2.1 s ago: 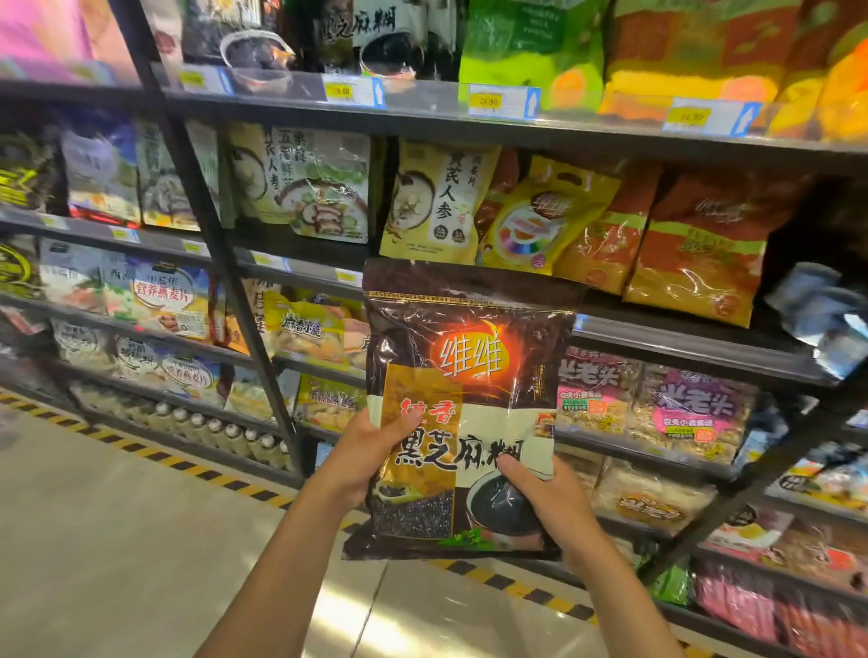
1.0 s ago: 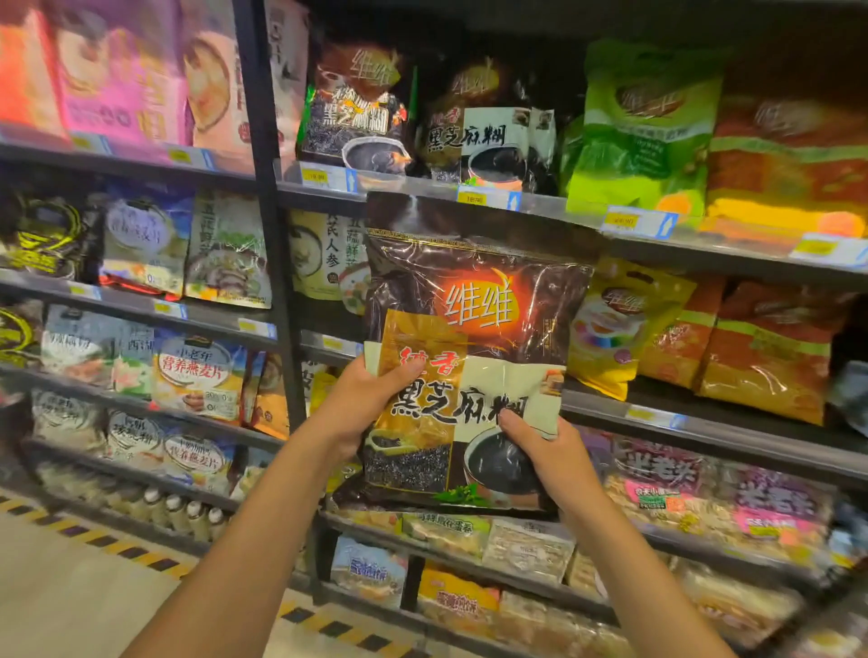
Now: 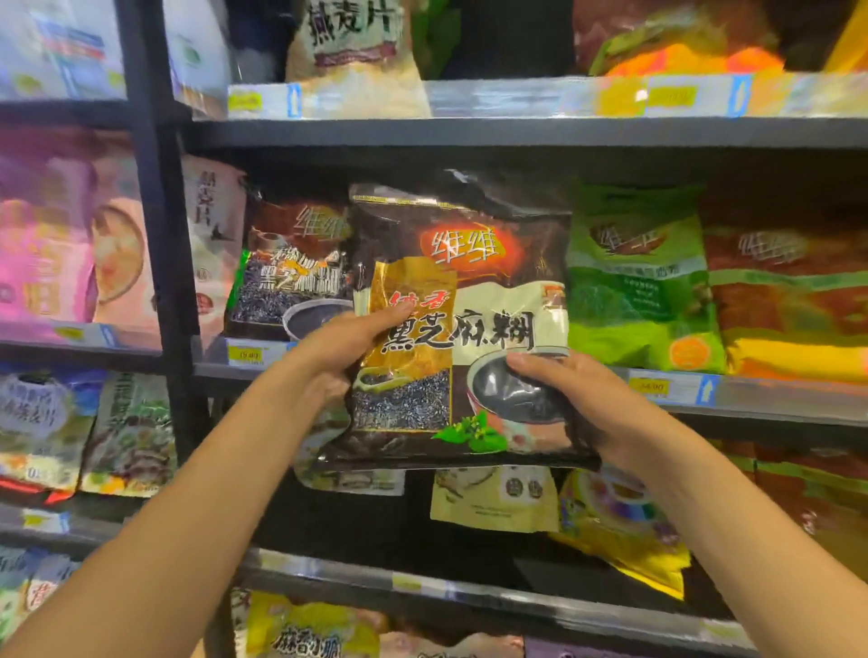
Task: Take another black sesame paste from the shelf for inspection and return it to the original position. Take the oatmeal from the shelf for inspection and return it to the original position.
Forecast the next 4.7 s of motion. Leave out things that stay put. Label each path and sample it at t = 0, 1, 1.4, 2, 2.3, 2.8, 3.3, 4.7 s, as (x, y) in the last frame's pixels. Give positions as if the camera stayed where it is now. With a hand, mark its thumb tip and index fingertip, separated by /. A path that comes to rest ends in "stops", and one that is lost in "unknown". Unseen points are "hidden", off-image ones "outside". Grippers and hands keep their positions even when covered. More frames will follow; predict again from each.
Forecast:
dark brown and gold black sesame paste bag: (458, 330) (465, 276) (466, 281) (469, 280) (470, 282) (470, 280) (466, 278) (468, 273)
left hand: (423, 304)/(422, 319) (413, 293)/(412, 287) (418, 329)/(412, 301) (420, 343)/(393, 292) (425, 336)/(395, 287) (421, 334)/(389, 286) (407, 319)/(393, 294) (430, 544)/(418, 496)
right hand: (508, 357)/(493, 362) (480, 278)/(482, 294) (478, 337)/(483, 319) (477, 360)/(506, 304) (472, 352)/(514, 322) (479, 353)/(523, 317) (500, 334)/(527, 317) (505, 555)/(541, 525)

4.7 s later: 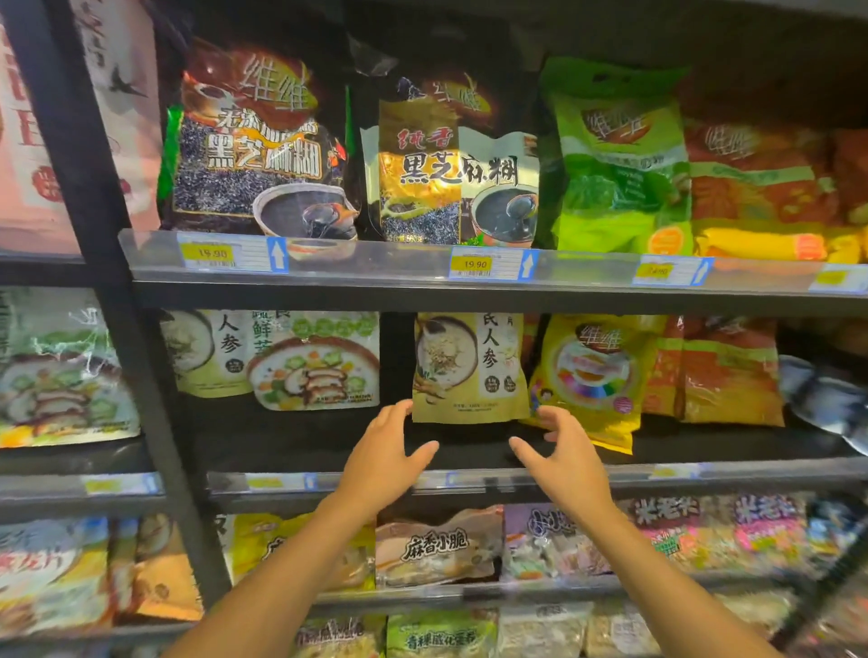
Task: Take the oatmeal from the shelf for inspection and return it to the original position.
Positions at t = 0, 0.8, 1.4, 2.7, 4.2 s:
yellow ginseng oatmeal bag: (471, 360) (471, 349) (469, 357) outside hidden
left hand: (438, 441)/(415, 400) (456, 354)/(443, 353) (452, 349)/(440, 350) outside/(435, 654) outside
right hand: (510, 439)/(536, 410) (474, 387)/(514, 344) (476, 380)/(508, 354) outside outside

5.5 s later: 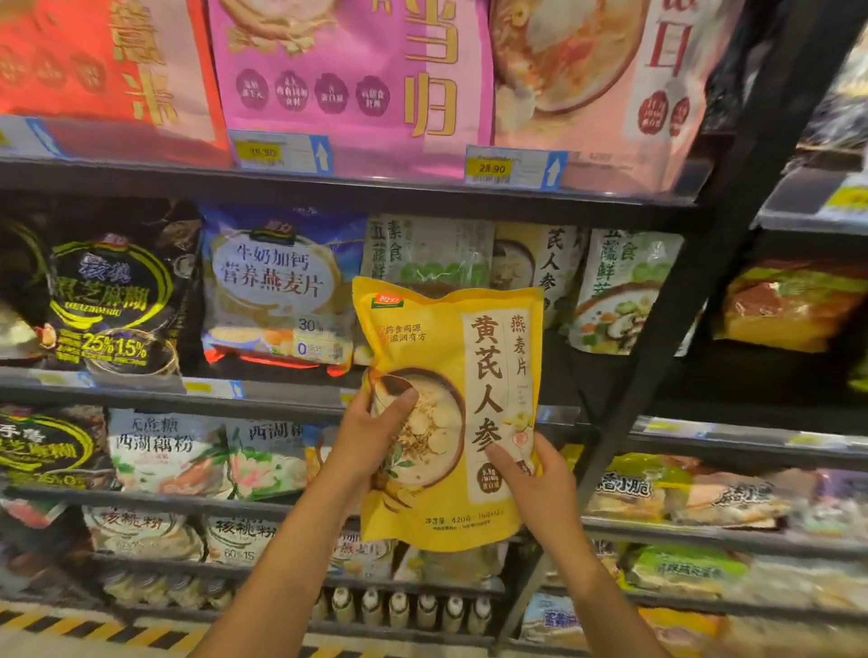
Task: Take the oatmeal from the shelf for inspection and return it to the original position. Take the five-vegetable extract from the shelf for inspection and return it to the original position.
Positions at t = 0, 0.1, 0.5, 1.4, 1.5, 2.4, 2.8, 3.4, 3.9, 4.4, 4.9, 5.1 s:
yellow ginseng oatmeal bag: (448, 414) (453, 395) (480, 340) (531, 319) (529, 315) (531, 311) (533, 298) (537, 301) (527, 294) stops
left hand: (417, 383)/(401, 367) (423, 362)/(409, 348) (449, 295)/(442, 295) (519, 290)/(493, 286) (514, 296)/(487, 289) (444, 373)/(443, 360) (440, 371)/(440, 363) (438, 373)/(439, 373) (476, 404)/(473, 353) (714, 589)/(710, 491) outside (851, 521)/(823, 438)
right hand: (490, 451)/(501, 430) (491, 433)/(502, 413) (509, 356)/(537, 340) (501, 355)/(570, 336) (500, 352)/(561, 342) (493, 356)/(551, 342) (487, 338)/(563, 300) (507, 350)/(559, 341) (515, 408)/(547, 368) (832, 646)/outside outside outside

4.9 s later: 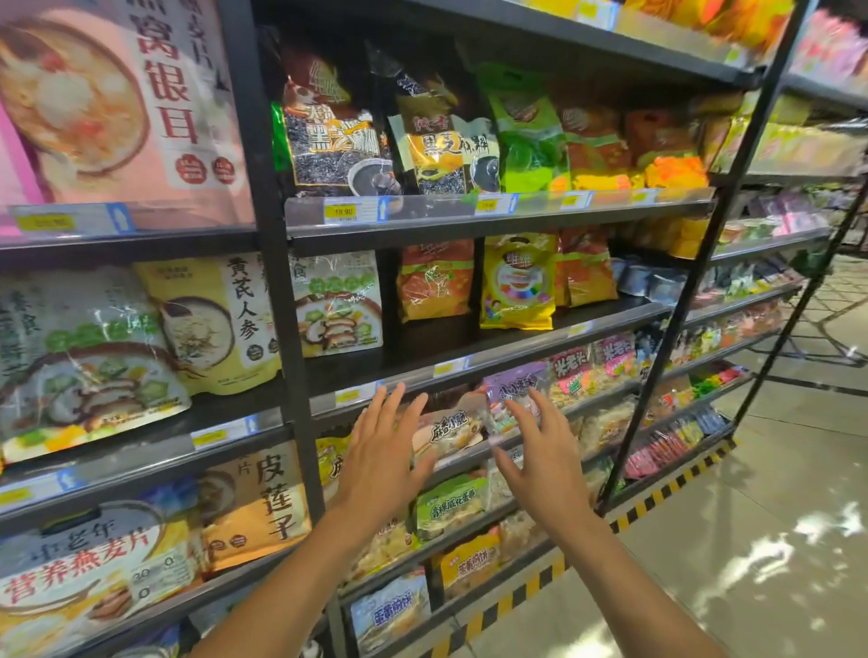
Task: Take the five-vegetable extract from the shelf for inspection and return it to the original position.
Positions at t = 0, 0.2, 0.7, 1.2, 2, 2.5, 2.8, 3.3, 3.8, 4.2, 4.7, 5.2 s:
white and green five-vegetable oatmeal bag: (336, 298) (336, 298) (336, 298) (334, 306) (405, 308) (412, 308) (416, 307) (431, 301) (443, 332) (446, 369) (389, 480) outside
left hand: (439, 445)/(422, 391) (429, 405)/(407, 361) (387, 366)/(365, 344) (375, 365)/(352, 357) (387, 343)/(334, 332) (395, 317)/(370, 305) (395, 315)/(370, 305) (403, 294)/(391, 312) (423, 323)/(416, 329) (418, 373)/(418, 369) (314, 490)/(279, 491) outside
right hand: (495, 449)/(507, 405) (481, 411)/(491, 373) (417, 359)/(417, 343) (375, 331)/(381, 316) (451, 340)/(455, 342) (456, 340)/(451, 337) (457, 333)/(459, 332) (486, 324)/(487, 323) (492, 339)/(487, 341) (496, 377)/(473, 376) (452, 477)/(434, 458) outside/(294, 645)

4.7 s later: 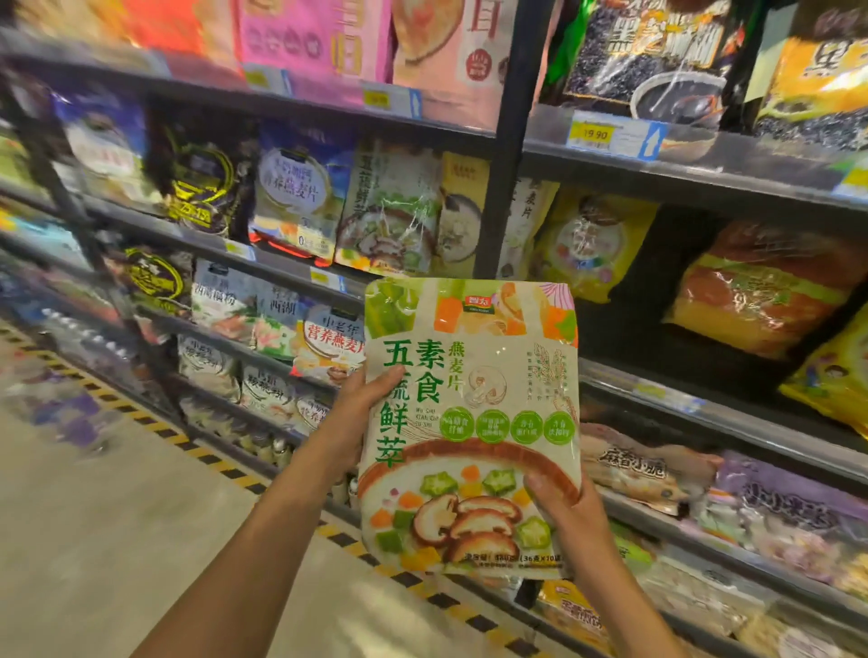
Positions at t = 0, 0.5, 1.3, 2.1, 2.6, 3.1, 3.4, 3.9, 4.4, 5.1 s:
white and green five-vegetable oatmeal bag: (471, 427) (254, 463) (105, 446) (299, 299) (392, 253) (419, 245) (413, 257) (416, 262) (416, 259) (411, 244)
left hand: (395, 374)/(393, 364) (129, 467)/(170, 452) outside/(9, 463) (213, 286)/(216, 274) (306, 230)/(311, 227) (340, 214)/(335, 224) (333, 230)/(337, 222) (331, 235)/(334, 218) (328, 235)/(331, 218) (296, 278)/(295, 242)
right hand: (520, 476)/(534, 451) (281, 506)/(326, 461) (123, 450)/(163, 434) (300, 310)/(321, 310) (375, 238)/(407, 255) (410, 233)/(426, 245) (400, 247)/(415, 253) (398, 249)/(412, 250) (394, 258)/(420, 250) (375, 292)/(408, 277)

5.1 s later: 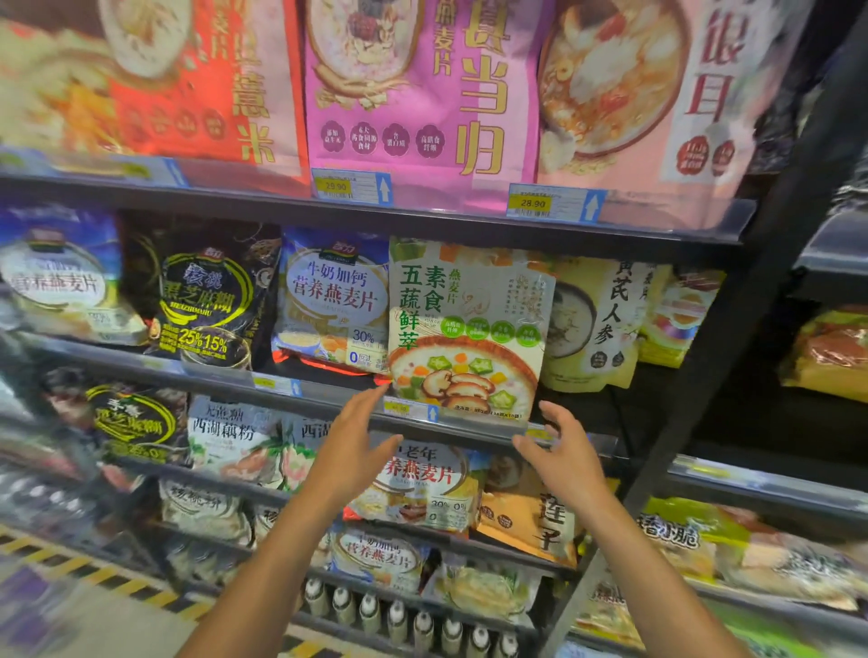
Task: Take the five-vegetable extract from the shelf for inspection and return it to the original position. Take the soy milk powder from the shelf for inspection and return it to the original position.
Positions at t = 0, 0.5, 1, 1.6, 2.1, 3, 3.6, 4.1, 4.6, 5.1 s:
left hand: (402, 432)/(385, 380) (370, 526)/(357, 458) outside/(496, 581) outside outside outside outside outside outside outside
right hand: (514, 435)/(540, 401) (498, 517)/(526, 470) outside outside outside outside outside outside outside outside

